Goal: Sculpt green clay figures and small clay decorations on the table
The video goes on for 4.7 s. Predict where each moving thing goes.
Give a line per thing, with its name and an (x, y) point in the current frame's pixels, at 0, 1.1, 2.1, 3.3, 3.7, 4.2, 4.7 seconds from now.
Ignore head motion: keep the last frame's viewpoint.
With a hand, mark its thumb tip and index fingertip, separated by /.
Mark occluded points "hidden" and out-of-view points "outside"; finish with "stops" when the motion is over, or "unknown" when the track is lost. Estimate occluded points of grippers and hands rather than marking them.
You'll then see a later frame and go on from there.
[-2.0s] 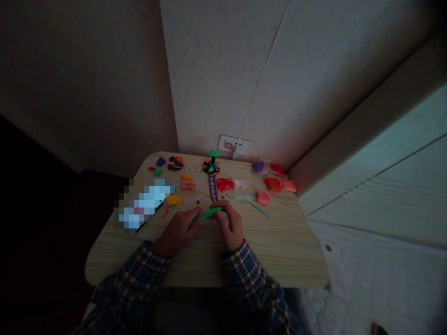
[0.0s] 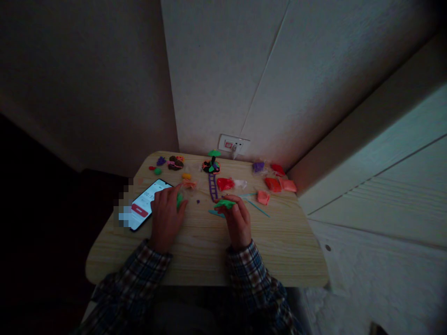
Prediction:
piece of green clay: (224, 204) (227, 215) (208, 233) (210, 234) (209, 234) (209, 228) (214, 205)
clear plastic bag of green clay: (180, 198) (190, 209) (197, 220) (196, 225) (196, 224) (190, 214) (193, 215)
left hand: (186, 200)/(182, 185) (189, 198)/(193, 197) (201, 208)/(199, 207) (203, 212)/(200, 213) (201, 211)/(197, 217) (190, 200)/(190, 203) (184, 194)/(184, 187)
right hand: (234, 204)/(226, 200) (233, 202)/(224, 212) (203, 214)/(202, 225) (206, 216)/(209, 228) (206, 216)/(208, 227) (207, 211)/(205, 221) (214, 208)/(211, 197)

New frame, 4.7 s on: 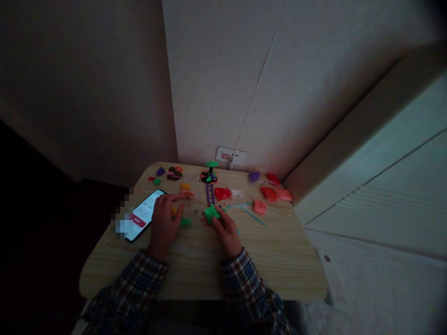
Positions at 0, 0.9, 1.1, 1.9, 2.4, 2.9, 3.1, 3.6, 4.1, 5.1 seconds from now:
piece of green clay: (212, 214) (200, 218) (198, 218) (204, 219) (204, 221) (202, 215) (203, 215) (205, 220) (205, 219) (201, 226)
left hand: (183, 204)/(183, 197) (204, 217)/(204, 217) (203, 215)/(202, 219) (202, 222)/(204, 214) (198, 217)/(199, 214) (187, 206)/(190, 203) (194, 209)/(197, 202) (206, 221)/(209, 208) (202, 213)/(208, 207) (199, 216)/(198, 215)
right hand: (212, 217)/(209, 207) (225, 212)/(212, 219) (216, 219)/(207, 227) (209, 224)/(197, 223) (212, 222)/(210, 243) (218, 219)/(207, 236) (206, 225)/(200, 230) (203, 228)/(199, 220) (199, 225)/(198, 222) (211, 222)/(207, 245)

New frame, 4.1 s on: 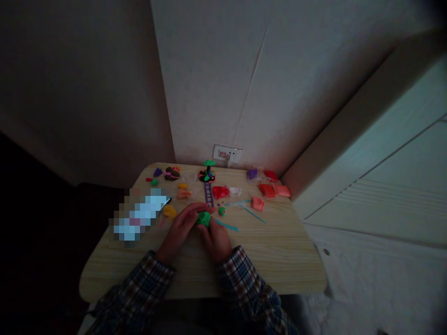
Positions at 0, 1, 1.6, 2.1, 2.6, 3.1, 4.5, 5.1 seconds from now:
piece of green clay: (204, 219) (199, 225) (201, 214) (198, 219) (199, 219) (175, 218) hidden (210, 253)
left hand: (200, 212)/(207, 207) (197, 216)/(197, 215) (191, 207)/(191, 206) (196, 210)/(202, 207) (209, 222)/(211, 214) (181, 201)/(181, 215) (196, 208)/(220, 199) (216, 241)/(220, 227)
right hand: (198, 225)/(197, 221) (209, 221)/(207, 244) (213, 216)/(208, 223) (198, 225)/(196, 223) (200, 226)/(201, 229) (220, 215)/(225, 204) (190, 227)/(197, 194) (199, 267)/(197, 231)

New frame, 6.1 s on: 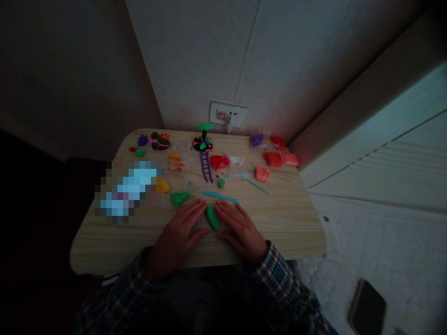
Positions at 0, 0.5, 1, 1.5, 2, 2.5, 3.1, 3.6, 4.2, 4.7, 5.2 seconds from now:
left hand: (207, 228)/(208, 206) (211, 231)/(206, 205) (209, 231)/(209, 209) (208, 231)/(208, 211) (207, 228)/(209, 214) (208, 228)/(209, 211) (206, 226)/(209, 214) (205, 228)/(208, 214) (201, 221)/(203, 208) (202, 221)/(204, 208) (201, 242)/(209, 222)
right hand: (218, 235)/(214, 208) (213, 232)/(210, 202) (211, 232)/(208, 206) (210, 237)/(207, 210) (211, 229)/(208, 212) (211, 230)/(208, 210) (210, 228)/(209, 212) (210, 233)/(208, 211) (212, 228)/(208, 212) (210, 216)/(205, 207) (210, 221)/(206, 206)

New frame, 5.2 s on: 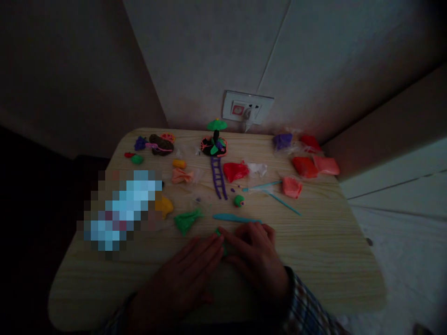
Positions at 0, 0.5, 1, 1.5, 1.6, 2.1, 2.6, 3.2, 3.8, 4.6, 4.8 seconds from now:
piece of green clay: (221, 240) (221, 245) (224, 248) (225, 254) (225, 254) (221, 235) (220, 236) (219, 235) (220, 235) (225, 248) (226, 248)
blue plastic sculpting knife: (237, 219) (237, 219) (232, 220) (235, 220) (233, 222) (227, 227) (225, 226) (224, 220) (216, 227) (231, 228) (233, 226)
left hand: (214, 286)/(224, 255) (214, 270)/(221, 237) (216, 266)/(228, 247) (223, 268)/(229, 246) (223, 268)/(229, 246) (221, 279)/(231, 255) (223, 281)/(230, 252) (219, 276)/(231, 254) (218, 275)/(231, 254) (214, 273)/(226, 248) (214, 274)/(226, 249)
right hand: (224, 251)/(218, 229) (248, 228)/(243, 217) (242, 222)/(244, 223) (251, 221)/(244, 222) (251, 222)/(240, 222) (243, 227)/(237, 232) (242, 224)/(239, 232) (237, 223)/(229, 222) (232, 225)/(224, 229) (240, 239)/(237, 241) (238, 240)/(233, 247)

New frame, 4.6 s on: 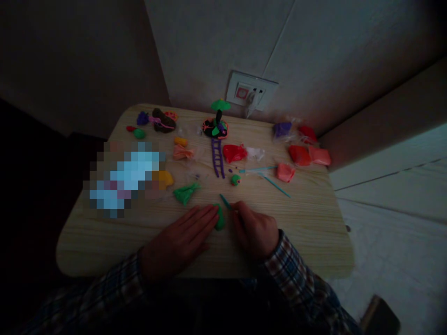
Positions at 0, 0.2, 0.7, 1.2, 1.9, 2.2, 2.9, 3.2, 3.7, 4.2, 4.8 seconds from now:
piece of green clay: (219, 218) (220, 218) (218, 216) (218, 216) (225, 220) (219, 217) (222, 214) (222, 215) (220, 211) (226, 212) (225, 206)
blue plastic sculpting knife: (226, 202) (228, 200) (226, 209) (225, 208) (249, 205) (237, 208) (229, 207) (224, 206) (243, 203) (239, 199) (227, 201)
left hand: (208, 239)/(220, 219) (208, 240)/(220, 220) (215, 257)/(211, 213) (228, 254)/(216, 211) (220, 219)/(223, 211) (225, 224)/(215, 214) (222, 218)/(222, 213) (221, 218)/(222, 213) (231, 219)/(221, 200) (225, 248)/(230, 218) (217, 257)/(232, 226)
right hand: (234, 213)/(230, 216) (231, 213)/(226, 220) (234, 220)/(228, 221) (233, 221)/(226, 222) (254, 217)/(250, 214) (245, 217)/(240, 214) (239, 218)/(232, 218) (237, 218)/(230, 216) (247, 213)/(243, 210) (246, 208)/(239, 205) (239, 207)/(232, 206)

